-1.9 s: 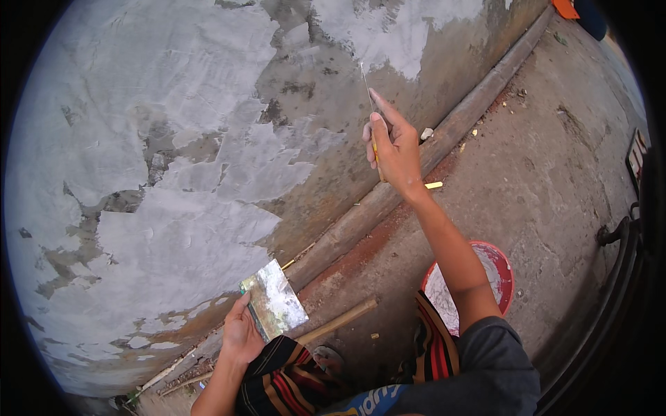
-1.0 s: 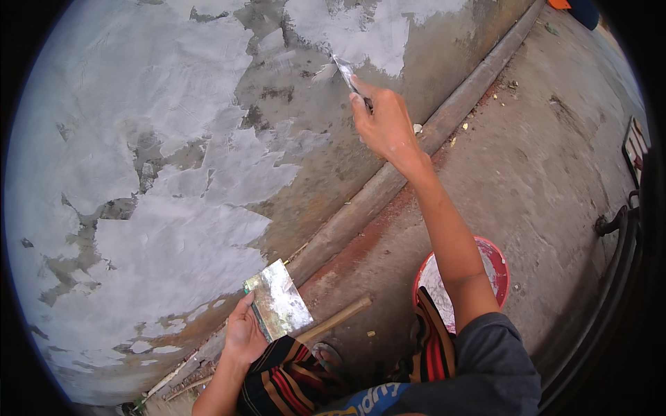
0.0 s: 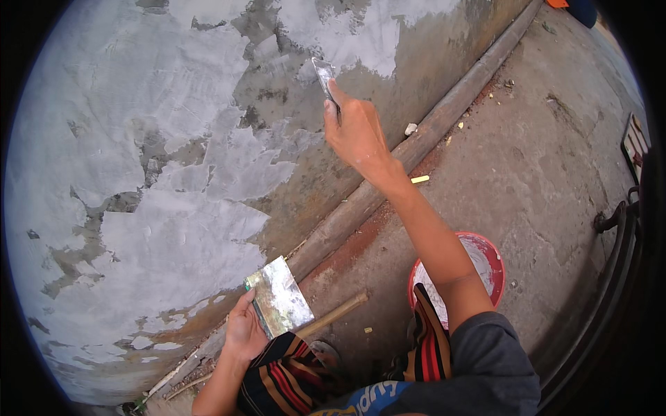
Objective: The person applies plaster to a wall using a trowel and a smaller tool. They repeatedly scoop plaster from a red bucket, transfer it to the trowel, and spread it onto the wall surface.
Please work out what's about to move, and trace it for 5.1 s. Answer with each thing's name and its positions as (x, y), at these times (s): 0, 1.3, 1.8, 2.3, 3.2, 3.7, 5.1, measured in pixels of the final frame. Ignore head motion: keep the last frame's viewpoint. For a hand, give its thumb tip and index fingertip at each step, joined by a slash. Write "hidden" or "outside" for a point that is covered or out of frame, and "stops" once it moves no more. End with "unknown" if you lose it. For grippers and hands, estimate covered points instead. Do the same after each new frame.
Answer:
narrow putty knife with wooden handle: (331, 94) (329, 105) (294, 123) (314, 132) (287, 163) (278, 272) (332, 304)
wide metal scraper trowel with green grip: (279, 298) (271, 299) (276, 294) (274, 296) (265, 282) (256, 283) (293, 327)
left hand: (251, 289)/(275, 283) (244, 292)/(267, 286) (250, 285)/(273, 279) (249, 286)/(271, 282) (241, 273)/(261, 268) (239, 274)/(256, 270) (294, 304)/(301, 300)
right hand: (325, 111)/(332, 87) (323, 98)/(327, 78) (295, 139)/(288, 103) (330, 152)/(312, 127) (302, 170)/(280, 157) (314, 270)/(273, 270) (331, 300)/(345, 292)

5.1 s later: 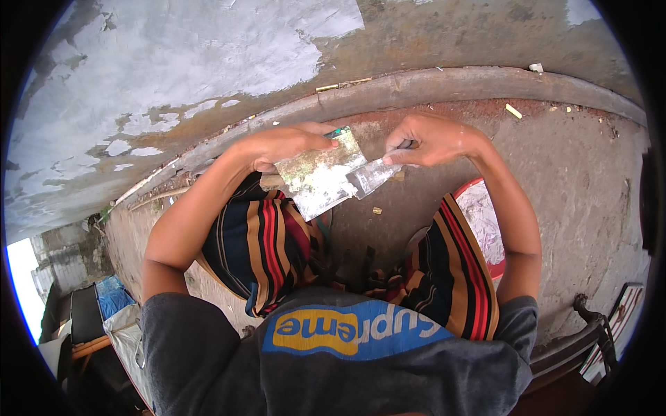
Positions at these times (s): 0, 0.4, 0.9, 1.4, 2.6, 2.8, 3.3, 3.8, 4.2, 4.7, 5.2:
narrow putty knife with wooden handle: (383, 168) (375, 177) (417, 108) (510, 56) (502, 22) (496, 29) (493, 20) (529, 20) (526, 16) (458, 24) (461, 34)
wide metal scraper trowel with green grip: (321, 173) (326, 174) (330, 149) (328, 83) (341, 86) (329, 87) (333, 85) (343, 93) (344, 95) (339, 94) (345, 94)
left hand: (342, 145)/(343, 143) (337, 146)/(331, 143) (329, 123)/(331, 116) (304, 78)/(318, 69) (322, 76)/(336, 75) (309, 79)/(323, 74) (315, 77)/(328, 72) (328, 85)/(340, 82) (327, 87)/(338, 85) (323, 86)/(336, 83) (328, 84)/(340, 83)
right hand: (387, 163)/(405, 164) (377, 173)/(396, 172) (435, 116)/(416, 113) (512, 63)/(515, 41) (493, 34)/(503, 14) (492, 44)/(505, 25) (481, 28)/(500, 11) (521, 33)/(525, 18) (525, 31)/(532, 13) (444, 39)/(463, 16) (468, 46)/(474, 20)

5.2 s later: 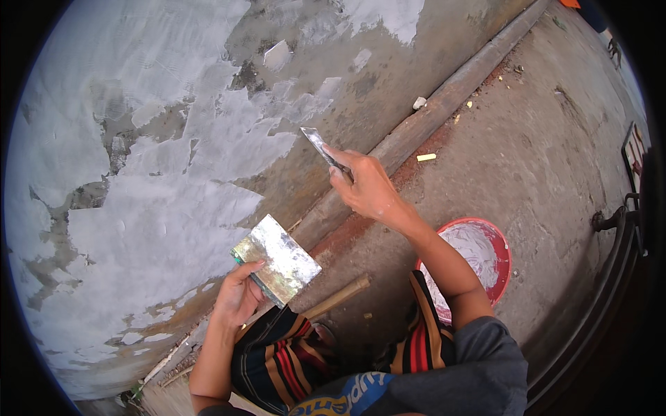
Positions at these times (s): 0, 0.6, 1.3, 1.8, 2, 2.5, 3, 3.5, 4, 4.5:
narrow putty knife with wooden handle: (328, 156) (330, 143) (341, 108) (304, 132) (319, 151) (311, 163) (316, 129) (321, 102) (315, 106) (331, 122)
right hand: (338, 162)/(331, 133) (325, 152)/(330, 121) (340, 131)/(342, 99) (295, 161)/(305, 118) (321, 168)/(321, 130) (311, 173)/(306, 140) (309, 147)/(311, 105) (318, 119)/(314, 73) (314, 125)/(314, 86) (327, 135)/(328, 100)

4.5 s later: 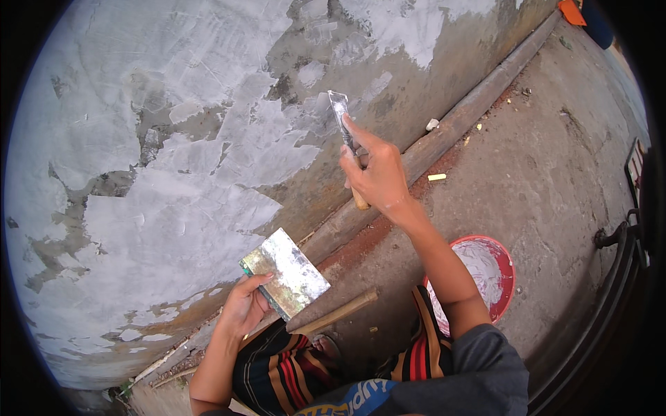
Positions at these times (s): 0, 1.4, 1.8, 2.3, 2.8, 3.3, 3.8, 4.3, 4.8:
narrow putty knife with wooden handle: (348, 140) (308, 131) (312, 133) (426, 139) (418, 165) (419, 114) (435, 114) (414, 127) (429, 115)
right hand: (344, 152)/(345, 119) (337, 168)/(311, 128) (337, 173)/(316, 134) (423, 147)/(421, 128) (426, 158)/(415, 146) (413, 115)/(418, 107) (433, 127)/(430, 113) (420, 140)/(417, 122) (424, 128)/(426, 110)

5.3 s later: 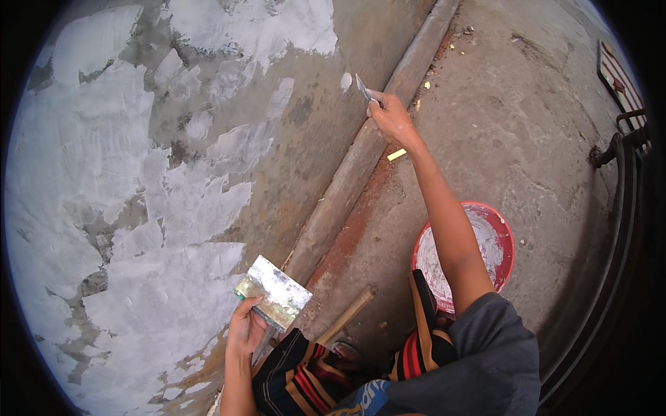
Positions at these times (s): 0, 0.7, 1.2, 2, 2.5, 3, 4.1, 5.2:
narrow putty knife with wooden handle: (367, 96) (353, 97) (359, 90) (360, 100) (354, 115) (364, 95) (369, 94) (362, 88)
right hand: (370, 106)/(366, 95) (360, 105)/(353, 100) (363, 100)/(355, 89) (360, 108)/(361, 89) (357, 114)/(356, 98) (365, 110)/(366, 92) (367, 107)/(361, 96) (365, 98)/(361, 90)

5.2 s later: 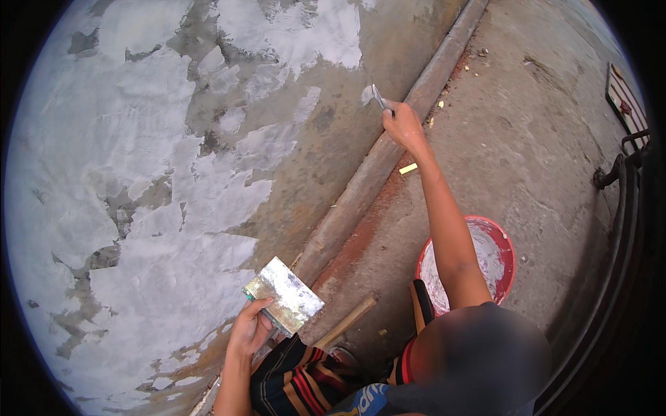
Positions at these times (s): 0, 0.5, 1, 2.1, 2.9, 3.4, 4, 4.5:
narrow putty knife with wooden handle: (382, 103) (390, 131) (261, 69) outside (198, 41) outside hidden (98, 19)
wide metal scraper trowel with green grip: (283, 295) (287, 289) (320, 251) (319, 254) (313, 252) (315, 252) (312, 248) (318, 248)
left hand: (268, 301)/(273, 289) (273, 293)/(280, 280) (303, 255)/(315, 243) (303, 259)/(317, 242) (298, 258)/(312, 241) (299, 258)/(313, 242) (298, 253)/(310, 239) (303, 255)/(317, 242)
right hand: (384, 113)/(381, 105) (395, 125)/(379, 112) (269, 81)/(256, 47) (205, 2)/outside (209, 53)/(199, 25) (204, 14)/outside unknown

